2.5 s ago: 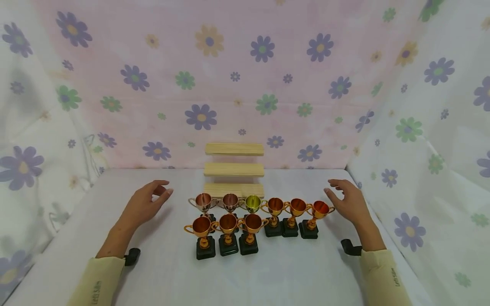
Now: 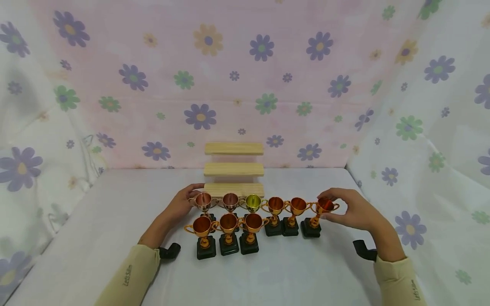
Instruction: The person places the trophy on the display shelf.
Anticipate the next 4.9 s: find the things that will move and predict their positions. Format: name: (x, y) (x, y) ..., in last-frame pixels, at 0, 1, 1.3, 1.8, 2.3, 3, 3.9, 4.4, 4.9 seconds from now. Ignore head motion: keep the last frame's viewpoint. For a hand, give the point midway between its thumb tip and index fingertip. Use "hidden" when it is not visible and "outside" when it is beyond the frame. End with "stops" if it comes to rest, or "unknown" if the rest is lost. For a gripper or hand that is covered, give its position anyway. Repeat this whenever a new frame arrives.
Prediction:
small orange-gold trophy with black base: (317, 218) (320, 198) (319, 190) (309, 172) (299, 158) (280, 140) (253, 131) (241, 131) (234, 132)
right hand: (314, 209) (316, 190) (313, 180) (303, 162) (293, 148) (275, 127) (247, 118) (235, 117) (228, 118)

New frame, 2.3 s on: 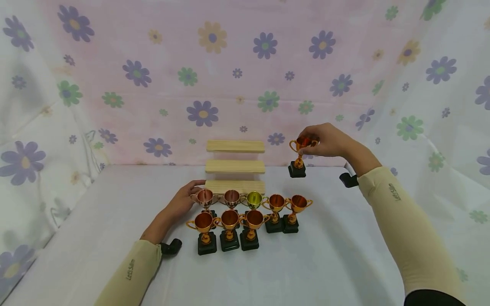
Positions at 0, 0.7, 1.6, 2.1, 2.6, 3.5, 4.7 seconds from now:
small orange-gold trophy with black base: (300, 156) (282, 138) (255, 129) (243, 128) (236, 130) (223, 129) (217, 127)
right hand: (294, 147) (277, 126) (249, 116) (237, 115) (230, 116) (217, 114) (210, 114)

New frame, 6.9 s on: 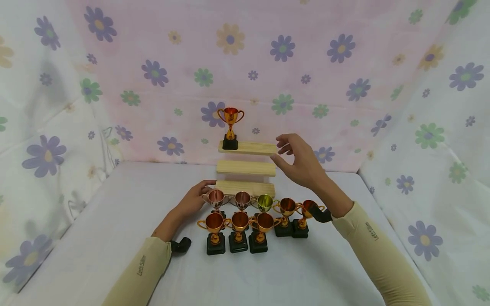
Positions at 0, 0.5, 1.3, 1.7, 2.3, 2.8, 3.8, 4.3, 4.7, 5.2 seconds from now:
small orange-gold trophy with black base: (305, 218) (305, 218) (305, 218) (305, 218) (306, 219) (307, 217) (313, 211) (316, 203) (315, 190) (310, 173)
right hand: (269, 148) (287, 171) (295, 198) (298, 207) (300, 212) (302, 210) (306, 203) (312, 192) (313, 179) (307, 162)

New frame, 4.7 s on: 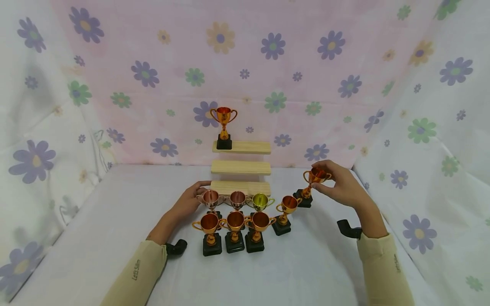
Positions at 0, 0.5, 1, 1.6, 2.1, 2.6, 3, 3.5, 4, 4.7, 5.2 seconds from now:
small orange-gold trophy with black base: (309, 188) (304, 171) (295, 154) (278, 139) (266, 133) (257, 131) (251, 130) (247, 130) stops
right hand: (307, 177) (301, 160) (291, 142) (273, 127) (261, 120) (250, 118) (243, 117) (240, 116) (238, 116) (237, 116) (242, 114)

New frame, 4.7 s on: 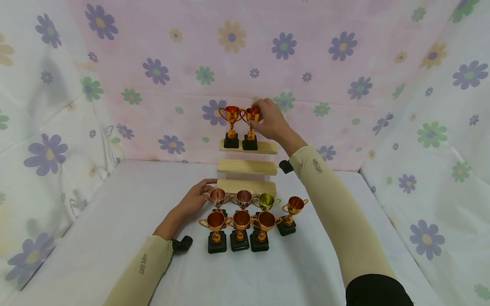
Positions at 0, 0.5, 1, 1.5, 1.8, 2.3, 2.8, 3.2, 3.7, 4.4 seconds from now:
small orange-gold trophy with black base: (291, 216) (291, 216) (291, 216) (291, 216) (291, 216) (291, 216) (292, 216) (291, 215) (293, 212) (294, 200)
right hand: (245, 115) (250, 114) (271, 114) (287, 137) (294, 158) (293, 191) (287, 206) (286, 207) (288, 204) (291, 192)

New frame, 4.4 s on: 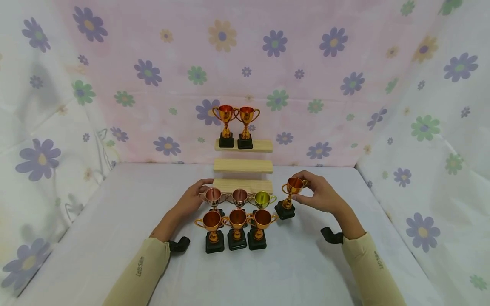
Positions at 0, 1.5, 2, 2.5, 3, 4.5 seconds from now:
small orange-gold trophy with black base: (289, 198) (278, 145) (274, 135) (270, 131) (268, 130) (265, 128)
right hand: (286, 190) (276, 135) (271, 125) (268, 120) stops

